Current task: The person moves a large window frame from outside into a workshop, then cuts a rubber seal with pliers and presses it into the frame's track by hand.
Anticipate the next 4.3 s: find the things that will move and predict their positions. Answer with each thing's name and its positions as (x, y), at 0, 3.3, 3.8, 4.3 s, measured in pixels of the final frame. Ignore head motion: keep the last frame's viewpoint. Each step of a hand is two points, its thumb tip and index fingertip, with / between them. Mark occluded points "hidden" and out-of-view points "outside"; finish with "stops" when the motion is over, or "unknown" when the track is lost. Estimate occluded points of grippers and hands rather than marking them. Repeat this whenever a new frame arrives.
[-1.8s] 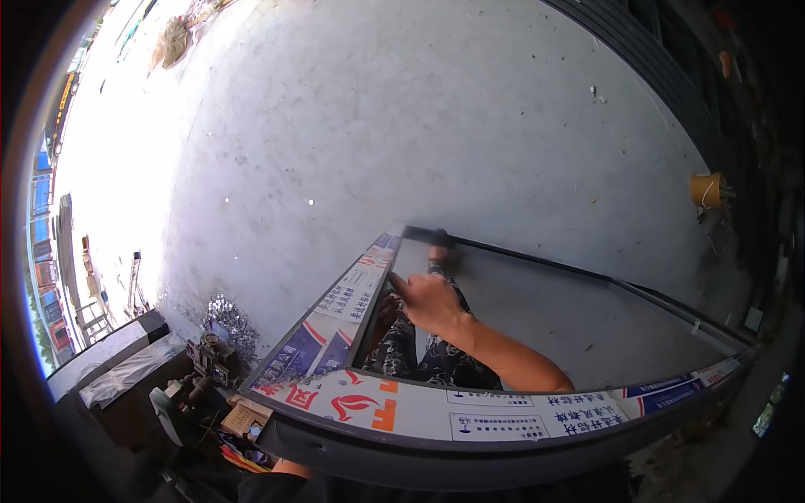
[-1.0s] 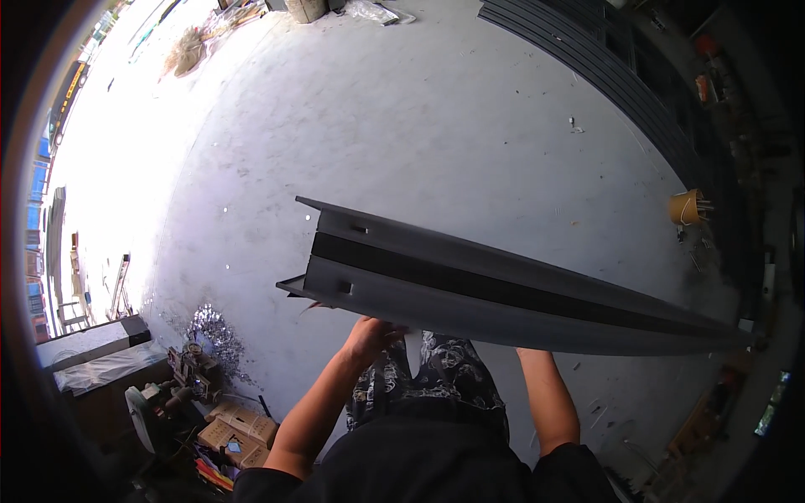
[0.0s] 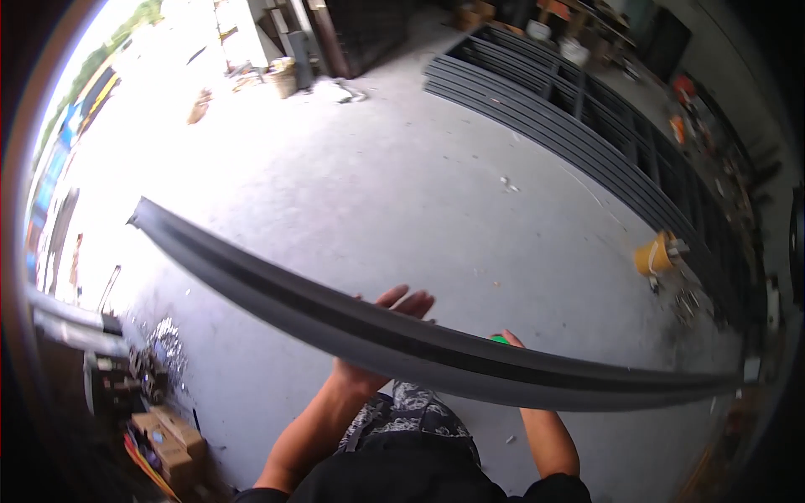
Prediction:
large dark aluminium window frame with printed protective film: (421, 346) (84, 160) (71, 188) (62, 208)
left hand: (364, 298)/(406, 290) (85, 156)/(84, 150) (72, 183)/(72, 178) (61, 206)/(61, 201)

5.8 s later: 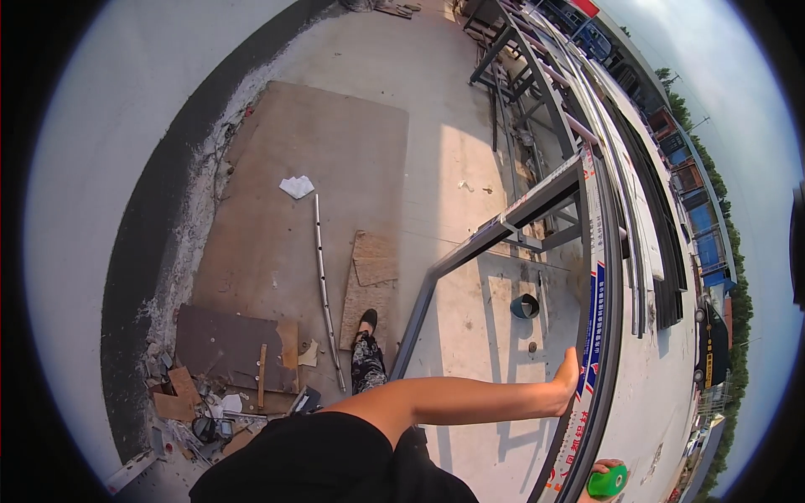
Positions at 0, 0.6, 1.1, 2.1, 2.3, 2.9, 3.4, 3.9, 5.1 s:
large dark aluminium window frame with printed protective film: (566, 346) (513, 215) (509, 162) (517, 98) (517, 98) (492, 91) (491, 116) (531, 164) (537, 186)
green roll of wrapping film: (608, 482) (589, 179) (548, 87) (540, 37) (541, 39) (541, 40) (505, 51) (479, 70) (411, 104)
left hand: (578, 344)/(602, 366) (512, 91)/(531, 94) (502, 50)/(514, 51) (516, 19)/(525, 22) (521, 21)/(529, 24) (521, 23)/(526, 25) (521, 25)/(523, 29) (537, 45)/(539, 47) (531, 134)/(526, 133)
right hand: (629, 463)/(621, 456) (602, 170)/(594, 165) (561, 83)/(553, 80) (546, 36)/(543, 34) (547, 38)/(544, 37) (546, 42)/(543, 39) (511, 55)/(508, 53) (486, 74)/(481, 75) (415, 111)/(407, 110)

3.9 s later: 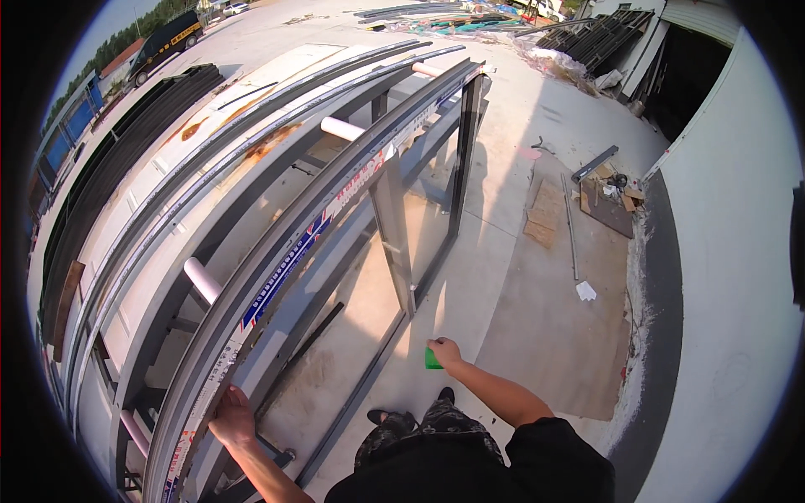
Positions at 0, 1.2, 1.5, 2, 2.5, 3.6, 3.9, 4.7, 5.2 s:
large dark aluminium window frame with printed protective film: (333, 233) (350, 205) (350, 205) hidden hidden hidden hidden hidden hidden
green roll of wrapping film: (434, 358) (559, 286) (563, 300) (574, 153) (586, 175) (631, 133) (636, 127) (672, 149) (690, 158)
left hand: (208, 398)/(212, 383) (497, 156)/(500, 161) (506, 148)/(506, 153) (485, 131)/(488, 130) (551, 87)/(550, 89) (613, 97)/(611, 99) (618, 99)/(618, 100) (664, 128)/(663, 130) (675, 137)/(674, 138)
right hand: (430, 342)/(433, 348) (558, 273)/(559, 284) (562, 290)/(563, 295) (574, 147)/(574, 153) (589, 174)/(587, 178) (628, 142)/(627, 144) (638, 127)/(636, 129) (674, 151)/(673, 151) (692, 157)/(690, 159)

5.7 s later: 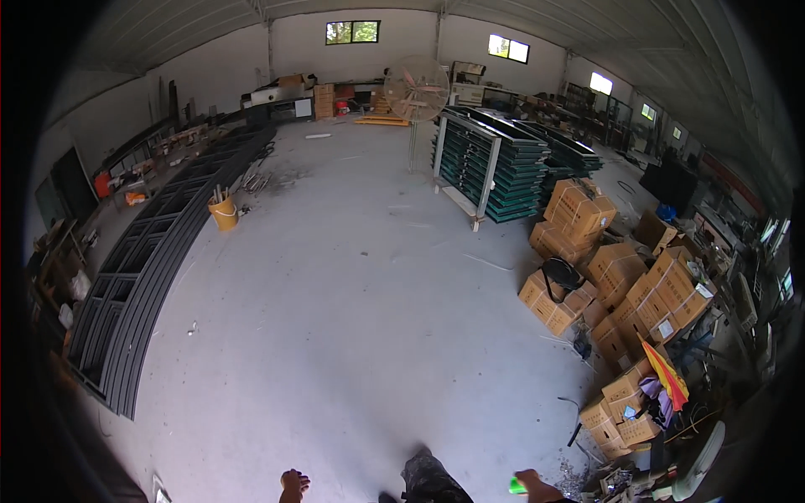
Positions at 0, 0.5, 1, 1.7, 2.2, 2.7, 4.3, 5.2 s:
green roll of wrapping film: (517, 485) (413, 350) (389, 272) (359, 178) (385, 197) (376, 155) (444, 142) (497, 138)
left hand: (297, 470)/(304, 474) (294, 365)/(297, 370) (288, 289)/(293, 293) (306, 211)/(309, 215) (314, 181)/(316, 185) (336, 155)/(338, 154) (429, 130)/(429, 132) (468, 135)/(468, 137)
right hand: (515, 484)/(516, 486) (405, 340)/(412, 348) (386, 265)/(393, 273) (364, 174)/(366, 179) (385, 194)/(390, 198) (378, 152)/(380, 156) (446, 141)/(444, 143) (499, 136)/(499, 139)

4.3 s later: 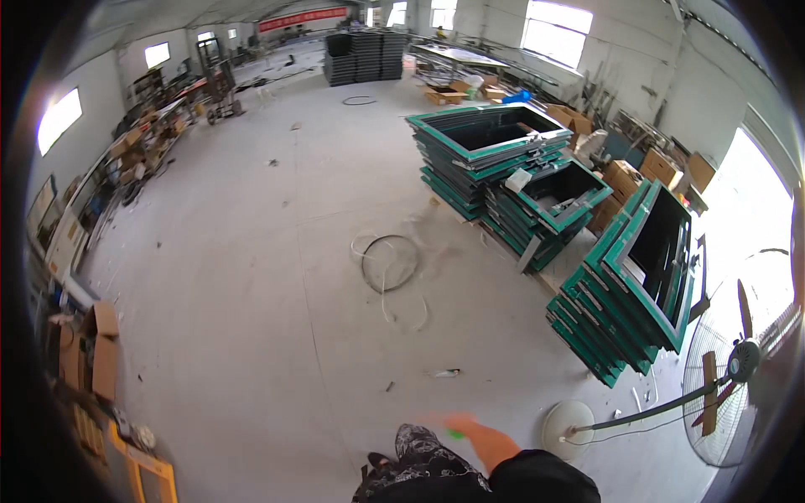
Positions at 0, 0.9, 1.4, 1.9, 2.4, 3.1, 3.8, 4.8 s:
green roll of wrapping film: (455, 433) (311, 233) (296, 176) (289, 142) (276, 127) (265, 112) (278, 102) hidden
left hand: (299, 492)/(310, 493) (241, 327)/(251, 331) (230, 206)/(235, 210) (223, 213)/(229, 215) (219, 158)/(223, 160) (228, 151)/(231, 151) (239, 112)/(241, 114) (248, 93)/(249, 95)
right hand: (451, 425)/(455, 429) (304, 227)/(311, 232) (341, 226)/(345, 230) (283, 141)/(288, 144) (292, 155)/(298, 158) (262, 111)/(265, 114) (278, 102)/(279, 102) (265, 48)/(263, 48)

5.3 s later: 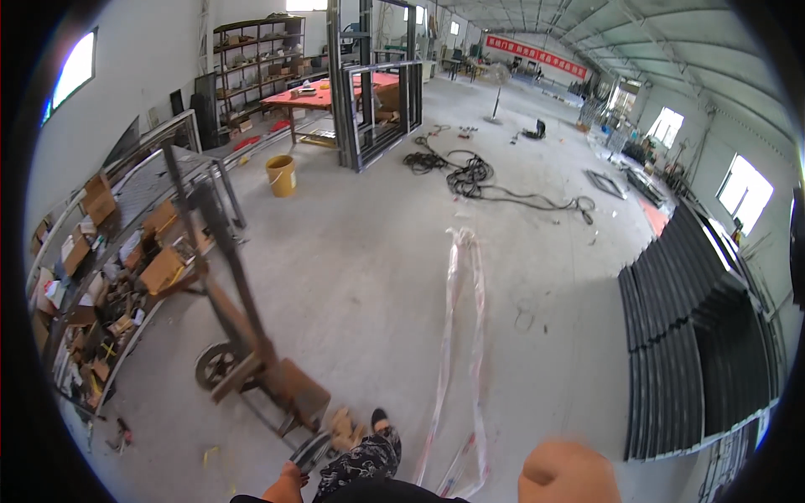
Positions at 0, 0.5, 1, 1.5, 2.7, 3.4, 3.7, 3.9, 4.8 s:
green roll of wrapping film: hidden (509, 287) (427, 178) (460, 224) hidden (442, 117) (443, 120) (446, 122) (442, 115)
left hand: (285, 458)/(294, 468) (371, 263)/(376, 273) (322, 264)/(331, 268) (350, 169)/(353, 175) (383, 116)/(382, 119) (391, 114)/(390, 115) (396, 103)/(396, 104) (403, 99)/(403, 101) (437, 78)/(438, 79)
right hand: outside (519, 277)/(507, 276) (427, 170)/(424, 174) (457, 218)/(460, 225) (437, 154)/(439, 157) (441, 114)/(442, 118) (442, 119)/(444, 122) (445, 121)/(447, 123) (438, 114)/(440, 116)

